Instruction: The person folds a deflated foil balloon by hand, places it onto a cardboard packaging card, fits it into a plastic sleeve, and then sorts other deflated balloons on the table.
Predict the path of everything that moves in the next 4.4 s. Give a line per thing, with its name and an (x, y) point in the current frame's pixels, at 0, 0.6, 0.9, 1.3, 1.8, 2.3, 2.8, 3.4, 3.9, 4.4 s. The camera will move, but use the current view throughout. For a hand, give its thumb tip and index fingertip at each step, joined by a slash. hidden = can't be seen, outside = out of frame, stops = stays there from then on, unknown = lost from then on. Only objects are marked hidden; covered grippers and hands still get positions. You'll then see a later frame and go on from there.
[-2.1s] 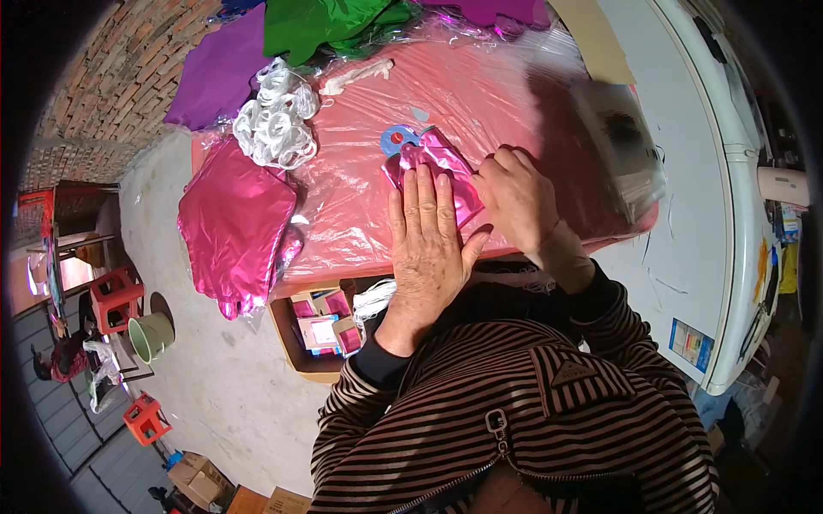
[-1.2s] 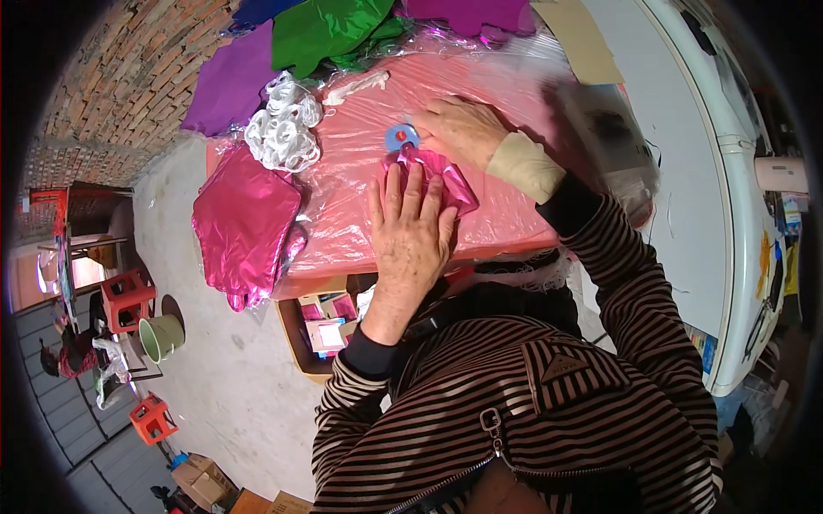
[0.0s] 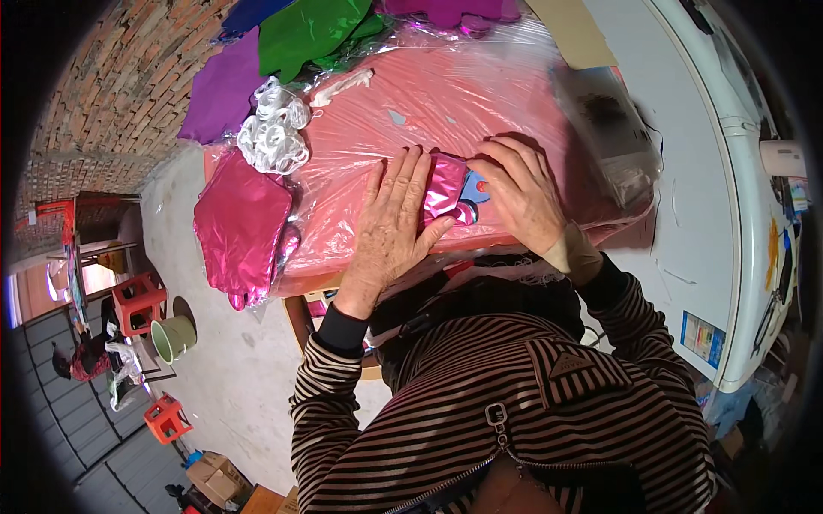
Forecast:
folded pink foil balloon: (444, 189) (442, 197) (442, 200) (446, 191) (447, 188) (446, 186) (446, 188) (448, 190) (439, 200) (425, 197)
left hand: (455, 218)/(428, 153) (460, 228)/(436, 155) (458, 226)/(440, 158) (454, 217)/(439, 157) (441, 216)/(448, 163) (437, 213)/(455, 171) unknown
right hand: (491, 192)/(475, 159) (467, 194)/(456, 181) (468, 197)/(455, 180) (472, 246)/(454, 228) (475, 244)/(461, 213) (472, 243)/(456, 209) (472, 246)/(458, 211) (487, 237)/(475, 201) (441, 243)/(440, 166) (441, 236)/(443, 162)

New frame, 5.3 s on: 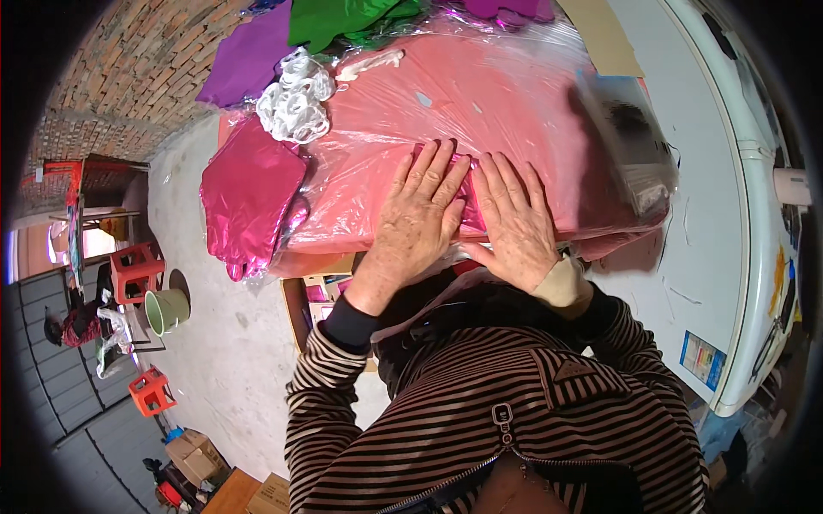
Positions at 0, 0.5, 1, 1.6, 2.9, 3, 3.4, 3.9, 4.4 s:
folded pink foil balloon: (468, 197) (472, 189) (467, 211) (466, 189) (446, 163) (446, 162) (447, 163) (449, 163) (453, 157)
left hand: (460, 200)/(461, 152) (443, 182)/(494, 152) (438, 209)/(496, 175) (440, 188)/(497, 161) (454, 200)/(438, 203) (454, 199)/(438, 202) (455, 196)/(439, 199) (453, 199)/(439, 195) (487, 222)/(473, 172)
right hand: (468, 242)/(478, 169) (491, 251)/(499, 187) (499, 240)/(482, 214) (483, 215)/(472, 202) (467, 194)/(473, 186) (467, 194)/(472, 187) (485, 193)/(481, 177) (485, 183)/(494, 177) (484, 185)/(488, 179)

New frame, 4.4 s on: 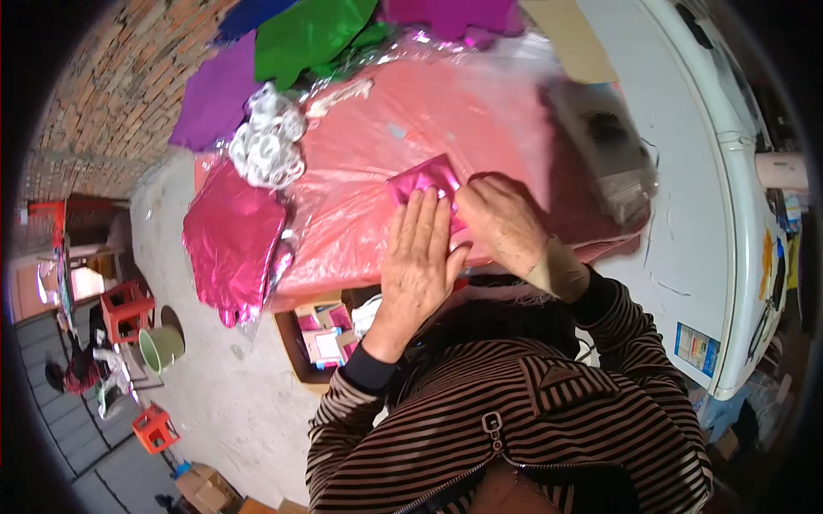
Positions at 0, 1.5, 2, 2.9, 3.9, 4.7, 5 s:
folded pink foil balloon: (428, 188) hidden hidden (435, 196) (430, 298) (413, 292) (411, 277)
cardboard packaging card: (568, 37) (560, 23) (567, 23) (445, 108) (433, 187) stops
small white ribbon coil: hidden hidden hidden hidden hidden (437, 153) (449, 176)
right hand: (461, 213)/(465, 207) (553, 18)/(570, 5) (571, 12)/(568, 4) (480, 156)/(460, 87) (304, 166)/(293, 157) (437, 139)/(429, 136) (458, 147)/(444, 143)

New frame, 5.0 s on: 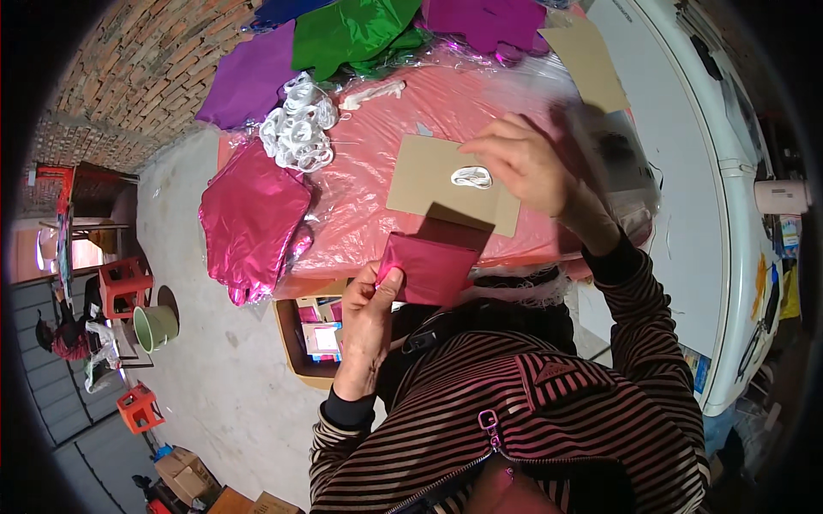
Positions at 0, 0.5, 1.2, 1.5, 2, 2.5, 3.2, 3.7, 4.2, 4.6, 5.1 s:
folded pink foil balloon: (426, 270) (435, 224) (454, 238) (457, 241) (439, 194) (460, 205) (456, 209) (439, 156) (432, 162) hidden hidden
cardboard packaging card: (453, 184) (453, 184) (453, 184) (453, 184) (453, 184) (449, 188) (440, 187) (428, 181) (422, 182) (445, 206) (454, 215)
left hand: (393, 271)/(402, 265) (435, 240)/(437, 237) (415, 214)/(434, 204) (413, 205)/(436, 210) (466, 144)/(448, 158) (490, 182)/(474, 165) (478, 163)/(487, 150) (470, 193)/(480, 162) (482, 205)/(475, 160) unknown
right hand: (481, 151)/(468, 147) (457, 218)/(447, 202) (483, 210)/(474, 208) (492, 215)/(482, 213) (536, 211)/(535, 191) (504, 220)/(508, 197) (479, 220)/(480, 196) (484, 214)/(484, 195) (486, 210)/(483, 193) (496, 260)/(501, 232) (487, 260)/(479, 236)

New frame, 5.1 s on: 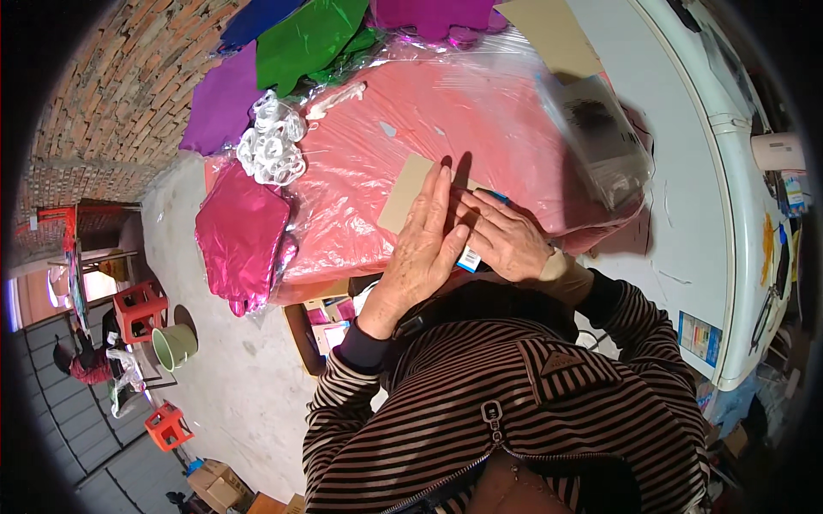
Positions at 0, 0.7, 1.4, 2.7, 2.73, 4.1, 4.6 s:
folded pink foil balloon: hidden (433, 249) hidden (446, 215) (453, 203) (509, 240) (506, 225)
cardboard packaging card: (431, 206) (461, 230) (430, 199) (437, 191) (444, 186) (492, 240) (483, 219)
clear plastic sleeve: (597, 135) (597, 135) (593, 131) (392, 156) (393, 158) (421, 201) (418, 195)
left hand: (466, 228)/(445, 167) (470, 181)/(472, 126) (542, 164)/(563, 147) (379, 197)/(385, 176) (382, 199)/(388, 176) (436, 243)/(444, 211) (448, 252)/(441, 213)
right hand: (472, 247)/(461, 224) (440, 252)/(426, 231) (443, 259)/(446, 252) (468, 227)/(441, 201) (478, 220)/(451, 194) (522, 260)/(496, 243) (515, 248)/(491, 220)

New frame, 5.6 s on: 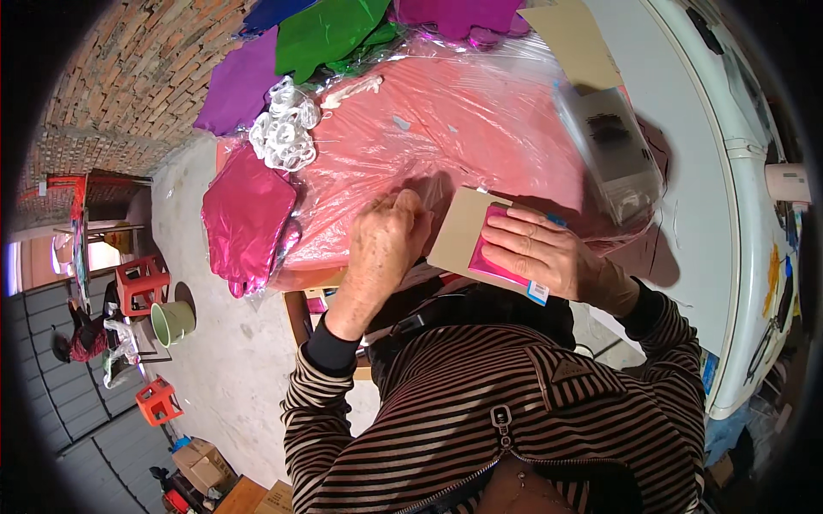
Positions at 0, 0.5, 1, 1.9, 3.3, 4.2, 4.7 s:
folded pink foil balloon: (502, 248) (503, 255) (487, 247) (440, 212) (391, 177) stops
cardboard packaging card: (486, 242) (491, 243) (477, 229) (434, 199) (377, 158) (369, 169) (378, 168)
clear plastic sleeve: (414, 193) (427, 211) (436, 194) (406, 177) (360, 145) (360, 159) (372, 162)
left hand: (423, 216)/(415, 213) (454, 248)/(445, 240) (455, 232)/(451, 213) (400, 207)/(360, 177) (360, 182)/(404, 151) (342, 175)/(371, 148) (314, 164)/(357, 128)
right hand: (516, 270)/(489, 249) (513, 276)/(490, 256) (498, 259)/(476, 241) (453, 227)/(439, 204) (404, 198)/(391, 172) (415, 184)/(384, 157) (426, 176)/(403, 145)

